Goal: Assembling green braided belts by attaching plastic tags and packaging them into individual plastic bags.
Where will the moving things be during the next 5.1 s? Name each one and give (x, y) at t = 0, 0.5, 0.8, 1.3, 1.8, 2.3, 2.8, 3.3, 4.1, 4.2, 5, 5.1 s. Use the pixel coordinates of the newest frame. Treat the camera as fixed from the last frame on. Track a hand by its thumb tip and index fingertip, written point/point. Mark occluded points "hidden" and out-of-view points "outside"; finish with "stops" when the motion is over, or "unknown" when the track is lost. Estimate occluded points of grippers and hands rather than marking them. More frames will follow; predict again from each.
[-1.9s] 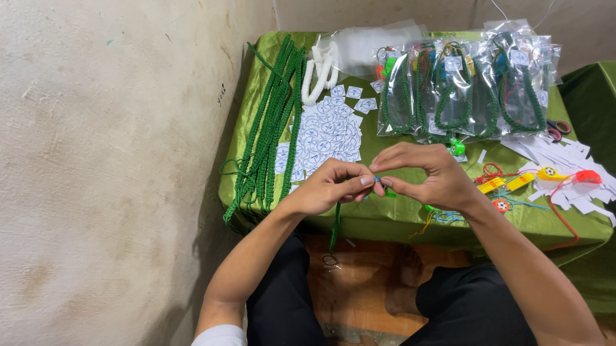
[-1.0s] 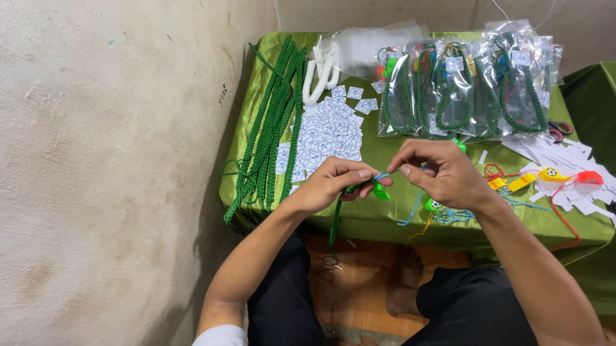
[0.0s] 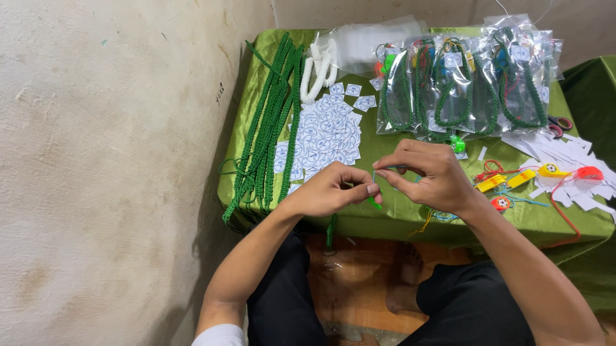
green braided cord: (331, 227) (350, 215) (351, 218) (351, 216) (351, 218) (350, 219) (347, 220) (352, 219) stops
green whistle with blue string: (375, 202) (384, 187) (386, 189) (388, 181) (390, 180) (390, 181) (385, 191) (389, 191) (393, 201) (393, 202) (401, 199) (401, 197)
left hand: (374, 187)/(369, 205) (367, 170)/(372, 192) (370, 174)/(374, 196) (370, 169)/(371, 194) (365, 168)/(366, 193) (366, 176)/(360, 199) (367, 181)/(355, 205) (366, 177)/(367, 207) (372, 186)/(376, 216) (373, 188)/(376, 217) (370, 193)/(383, 217) (371, 192)/(383, 217)
right hand: (384, 170)/(374, 167) (388, 176)/(377, 172) (386, 181)/(381, 178) (380, 175)/(381, 173) (380, 171)/(379, 174) (377, 175)/(377, 177) (372, 178)/(376, 177) (382, 182)/(381, 183) (390, 195)/(385, 195) (390, 196)/(385, 197) (386, 202)/(383, 193) (386, 201)/(382, 193)

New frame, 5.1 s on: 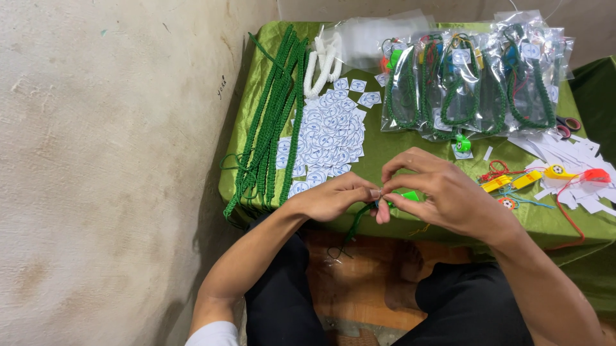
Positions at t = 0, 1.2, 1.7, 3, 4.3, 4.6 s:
green braided cord: (356, 223) (347, 215) (352, 212) (359, 209) (360, 203) (359, 203)
green whistle with blue string: (406, 198) (391, 185) (370, 163) hidden (370, 174) (368, 174)
left hand: (375, 192)/(387, 218) (371, 187)/(384, 200) (374, 188)/(379, 187) (370, 181)/(372, 180) (365, 166)/(367, 165) (369, 161)/(365, 164)
right hand: (391, 202)/(387, 193) (398, 185)/(402, 186) (391, 179)/(394, 179) (383, 172)/(385, 168) (379, 166)/(384, 165) (380, 164)/(383, 163)

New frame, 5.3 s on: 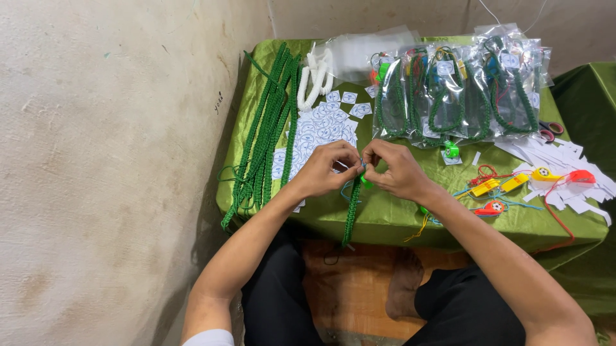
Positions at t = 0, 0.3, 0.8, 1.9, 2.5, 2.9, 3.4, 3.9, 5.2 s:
green braided cord: (353, 207) (353, 207) (354, 204) (355, 207) (356, 204) (360, 201) (362, 196) (367, 197) (304, 103)
green whistle with blue string: (365, 179) (366, 180) (369, 176) (363, 169) (363, 171) (360, 160) (352, 153) (367, 156) (375, 157)
left hand: (360, 169)/(358, 169) (359, 165)/(357, 167) (358, 164)/(361, 166) (369, 180)/(367, 154) (356, 166)/(376, 166) (356, 162)/(366, 152) (350, 153)/(359, 149) (366, 156)/(376, 151) (268, 119)/(293, 107)
right hand: (366, 165)/(367, 166) (368, 162)/(365, 157) (370, 162)/(365, 158) (367, 156)/(364, 153) (379, 147)/(377, 143) (384, 148)/(383, 147) (407, 148)/(407, 148) (404, 134)/(401, 134) (414, 164)/(409, 159)

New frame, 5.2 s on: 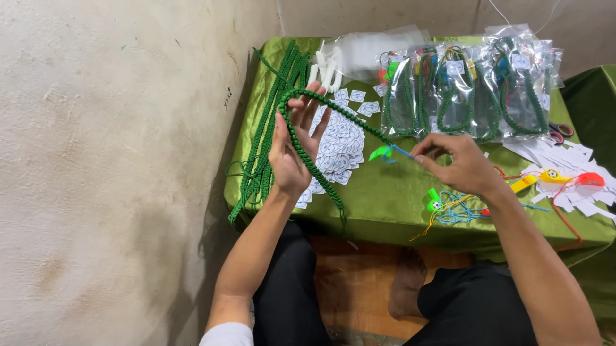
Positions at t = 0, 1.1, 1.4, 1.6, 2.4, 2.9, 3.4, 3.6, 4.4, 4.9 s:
green braided cord: (313, 98) (327, 163) (324, 164) (319, 166) (324, 179) (327, 169) (367, 159) (411, 134) (477, 97) (473, 97)
green whistle with blue string: (381, 153) (353, 225) hidden hidden hidden hidden hidden hidden hidden hidden
left hand: (278, 113)/(303, 101) (275, 117)/(296, 111) (264, 121)/(289, 117) (259, 122)/(282, 120) (270, 116)/(285, 118) (283, 113)/(299, 113) (312, 96)/(328, 101) (324, 78)/(346, 78) (338, 83)/(341, 74) (332, 64)/(334, 55)
right hand: (420, 160)/(415, 156) (337, 191)/(333, 202) (329, 195)/(328, 160) (332, 189)/(329, 167) (339, 193)/(331, 174) (352, 167)/(349, 174) (370, 161)/(367, 160) (399, 134)/(393, 137) (442, 111)/(430, 110) (442, 110)/(431, 110)

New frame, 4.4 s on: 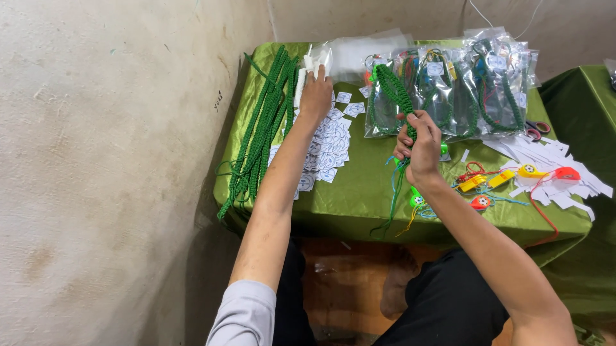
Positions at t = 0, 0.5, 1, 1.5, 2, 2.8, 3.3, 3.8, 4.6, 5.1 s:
green braided cord: (404, 106) (400, 105) (396, 105) (366, 126) (360, 132) (336, 172) stops
clear plastic bag: hidden hidden (358, 54) (353, 52) (356, 30) (339, 73) (320, 86) (333, 93) (329, 219) (337, 187)
left hand: (322, 90)/(324, 82) (314, 73)/(315, 64) (318, 56)/(315, 72) (323, 44)/(323, 42) (351, 7)/(351, 1) (295, 69)/(306, 75) (264, 81)/(271, 83) (237, 103)/(240, 98) (354, 212)/(360, 201) (338, 165)/(350, 170)
right hand: (411, 117)/(401, 115) (412, 116)/(402, 115) (409, 115)/(399, 115) (377, 135)/(373, 137) (365, 144)/(371, 136) (344, 158)/(350, 115) (373, 134)/(373, 107) (408, 115)/(405, 109) (356, 187)/(353, 181) (378, 141)/(375, 148)

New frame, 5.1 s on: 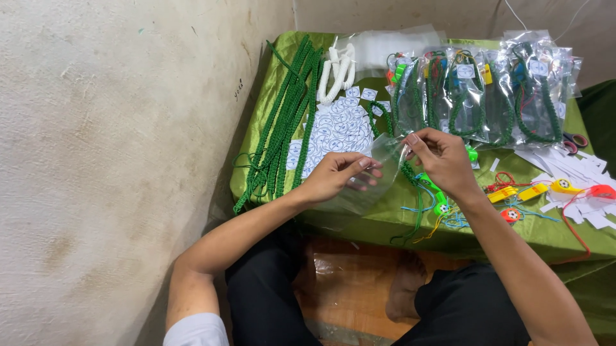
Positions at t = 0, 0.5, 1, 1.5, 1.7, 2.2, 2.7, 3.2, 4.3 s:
green braided cord: (390, 136) (393, 144) (419, 120) (433, 120) (432, 134) (427, 138) (431, 137) (430, 137) (404, 170)
green whistle with blue string: (426, 180) (431, 189) (437, 198) (437, 182) hidden hidden hidden hidden hidden
clear plastic bag: (361, 183) (352, 182) (350, 185) (351, 185) (351, 185) (351, 186) (351, 187) (351, 186) (350, 201)
left hand: (368, 159)/(378, 165) (354, 147)/(364, 156) (359, 153)/(365, 152) (365, 167)/(367, 158) (365, 167)/(367, 158) (366, 172)/(367, 160) (366, 173)/(368, 160) (365, 174)/(368, 157) (368, 185)/(373, 175)
right hand: (410, 137)/(405, 144) (391, 160)/(400, 142) (429, 138)/(425, 121) (444, 144)/(439, 127) (456, 146)/(451, 127) (459, 144)/(443, 125) (461, 145)/(448, 126) (457, 147)/(446, 128) (437, 172)/(416, 153)

